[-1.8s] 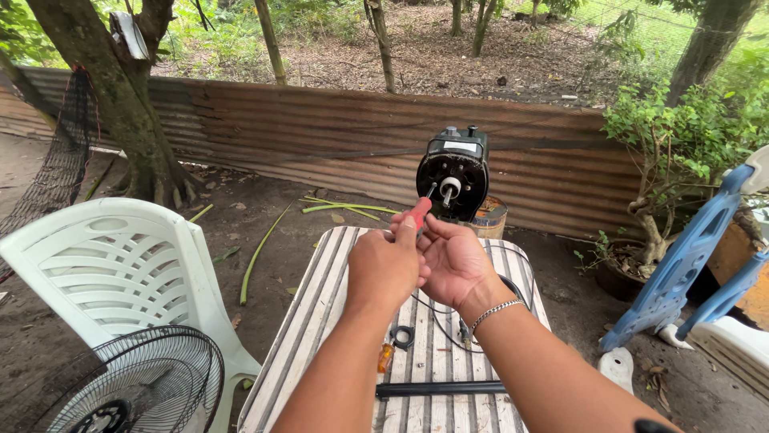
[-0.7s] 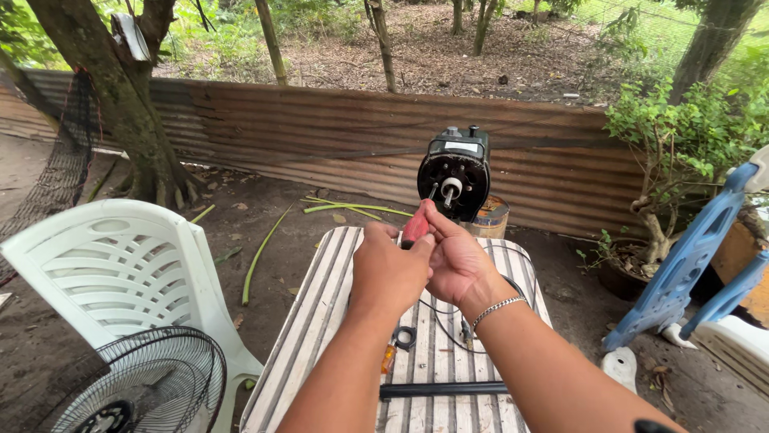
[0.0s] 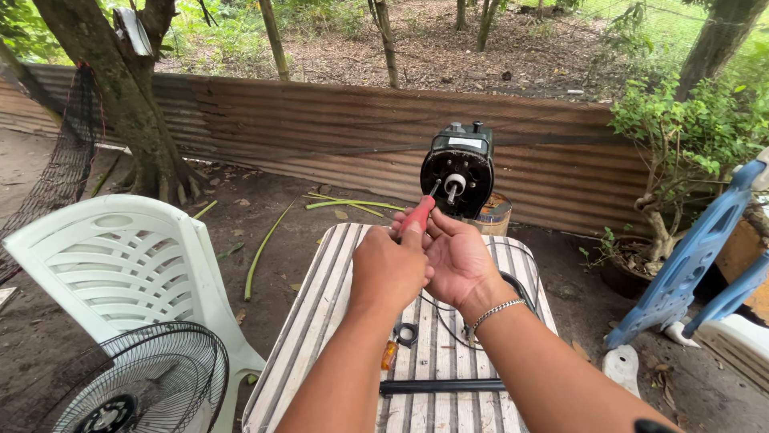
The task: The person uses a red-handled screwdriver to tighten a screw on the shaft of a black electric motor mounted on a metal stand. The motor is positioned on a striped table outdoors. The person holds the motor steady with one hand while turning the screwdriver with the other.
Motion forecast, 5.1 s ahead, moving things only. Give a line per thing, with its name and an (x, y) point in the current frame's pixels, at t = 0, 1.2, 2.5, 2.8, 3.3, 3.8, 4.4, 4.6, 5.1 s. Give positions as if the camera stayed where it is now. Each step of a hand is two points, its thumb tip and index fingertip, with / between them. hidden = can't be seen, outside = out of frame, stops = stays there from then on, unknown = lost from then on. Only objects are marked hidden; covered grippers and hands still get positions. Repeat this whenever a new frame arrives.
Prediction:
left hand: (415, 221)/(407, 245) (421, 223)/(398, 239) (423, 226)/(416, 260) (422, 223)/(411, 255) (422, 228)/(402, 245) (415, 219)/(424, 255) (412, 218)/(418, 252) (420, 221)/(397, 247) (428, 223)/(419, 256)
right hand: (436, 207)/(409, 213) (435, 204)/(420, 209) (436, 206)/(427, 207) (434, 210)/(416, 212) (435, 200)/(423, 209) (430, 200)/(414, 213) (433, 211)/(418, 211) (435, 208)/(425, 213) (429, 204)/(425, 210)

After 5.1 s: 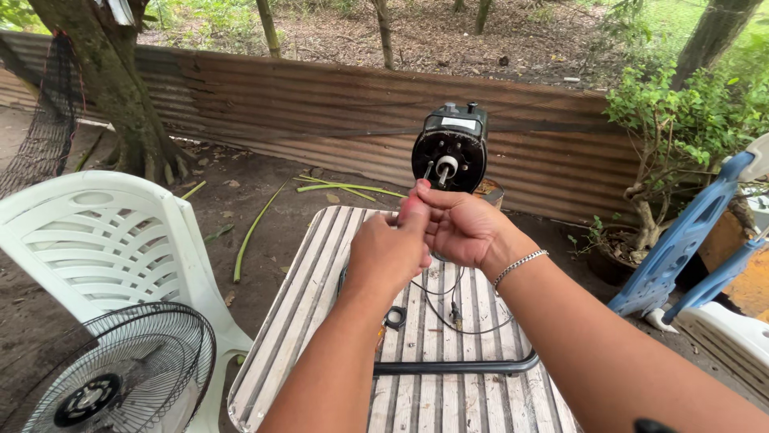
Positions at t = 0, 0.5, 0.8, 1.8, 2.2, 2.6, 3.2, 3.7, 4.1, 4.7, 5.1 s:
left hand: (420, 202)/(410, 236) (411, 207)/(399, 226) (417, 210)/(391, 226) (423, 203)/(407, 236) (417, 208)/(413, 242) (433, 214)/(402, 220) (424, 211)/(389, 213) (421, 199)/(416, 238) (418, 197)/(411, 233) (417, 213)/(405, 244) (422, 202)/(400, 228)
right hand: (421, 183)/(418, 189) (428, 182)/(420, 188) (424, 183)/(416, 192) (432, 191)/(413, 193) (429, 189)/(416, 191) (432, 183)/(421, 191) (433, 191)/(421, 187) stops

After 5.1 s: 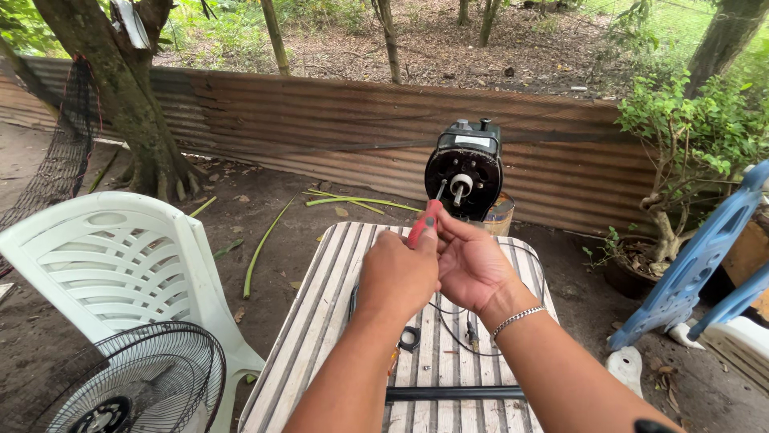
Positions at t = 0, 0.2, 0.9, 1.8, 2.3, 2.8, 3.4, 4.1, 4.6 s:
left hand: (433, 223)/(411, 248) (426, 223)/(423, 274) (445, 233)/(412, 251) (432, 230)/(408, 247) (418, 215)/(420, 254) (420, 221)/(427, 260) (417, 218)/(423, 260) (414, 222)/(431, 261) (423, 223)/(414, 258)
right hand: (444, 214)/(431, 211) (442, 211)/(430, 213) (439, 204)/(428, 212) (437, 199)/(427, 208) (441, 210)/(432, 209) stops

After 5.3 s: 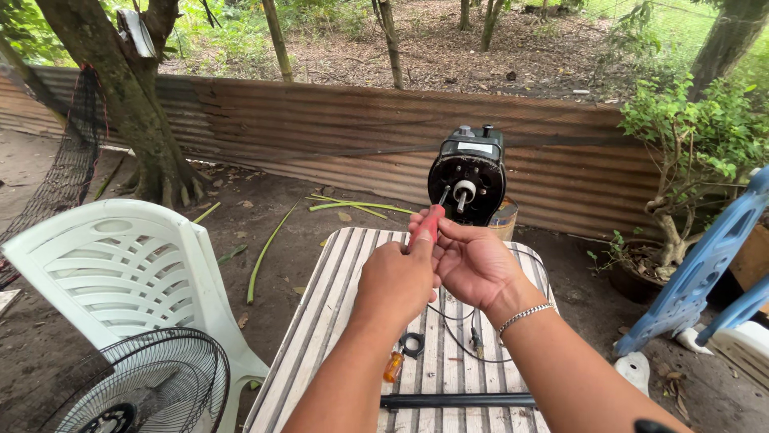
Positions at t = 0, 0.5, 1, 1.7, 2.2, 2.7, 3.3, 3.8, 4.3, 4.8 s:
left hand: (430, 230)/(427, 271) (438, 232)/(405, 242) (415, 224)/(429, 270) (426, 230)/(415, 267) (430, 240)/(407, 247) (418, 220)/(392, 230) (429, 221)/(397, 243) (437, 232)/(394, 240) (427, 227)/(399, 249) (439, 231)/(389, 230)
right hand: (445, 217)/(430, 215) (444, 210)/(432, 215) (442, 215)/(425, 216) (440, 206)/(431, 212) (450, 207)/(431, 214) (437, 205)/(429, 211) (443, 201)/(428, 210) (437, 202)/(425, 213) (446, 206)/(425, 217) (436, 203)/(432, 208)

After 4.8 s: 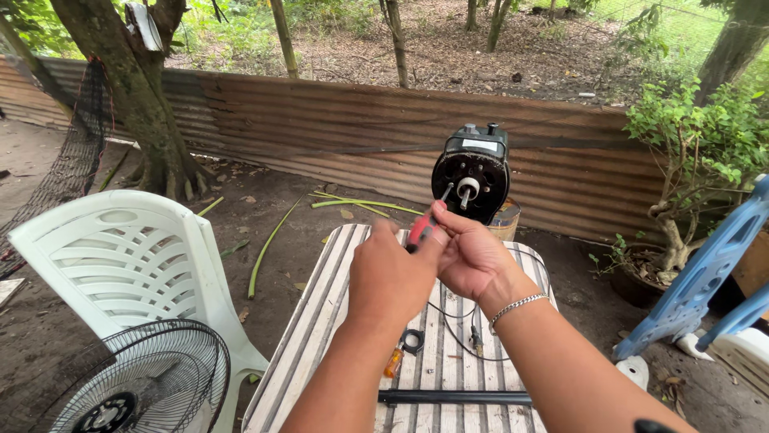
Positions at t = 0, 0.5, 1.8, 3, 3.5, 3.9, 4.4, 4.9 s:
left hand: (442, 229)/(392, 227) (427, 222)/(407, 246) (426, 225)/(413, 254) (432, 230)/(412, 239) (445, 230)/(399, 219) (438, 231)/(414, 242) (454, 235)/(408, 227) (436, 226)/(414, 245)

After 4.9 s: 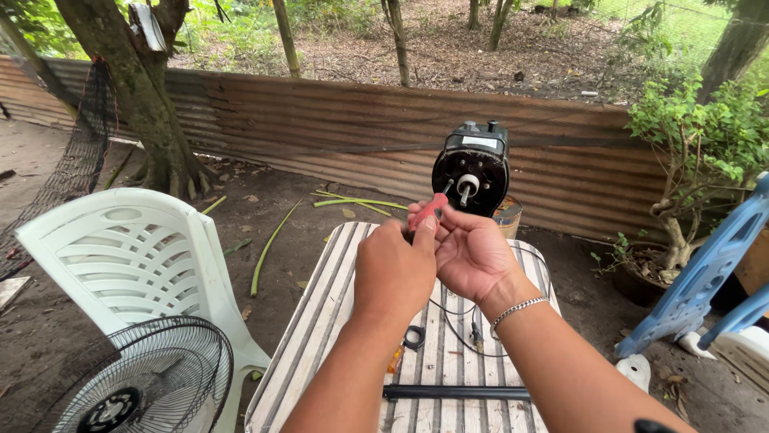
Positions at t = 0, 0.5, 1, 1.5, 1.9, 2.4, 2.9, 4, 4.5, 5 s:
left hand: (434, 221)/(413, 240) (441, 231)/(410, 232) (434, 225)/(412, 250) (441, 230)/(412, 235) (436, 217)/(418, 228) (453, 229)/(407, 228) (431, 215)/(410, 236) (446, 223)/(405, 220) (441, 219)/(417, 229) (447, 232)/(409, 220)

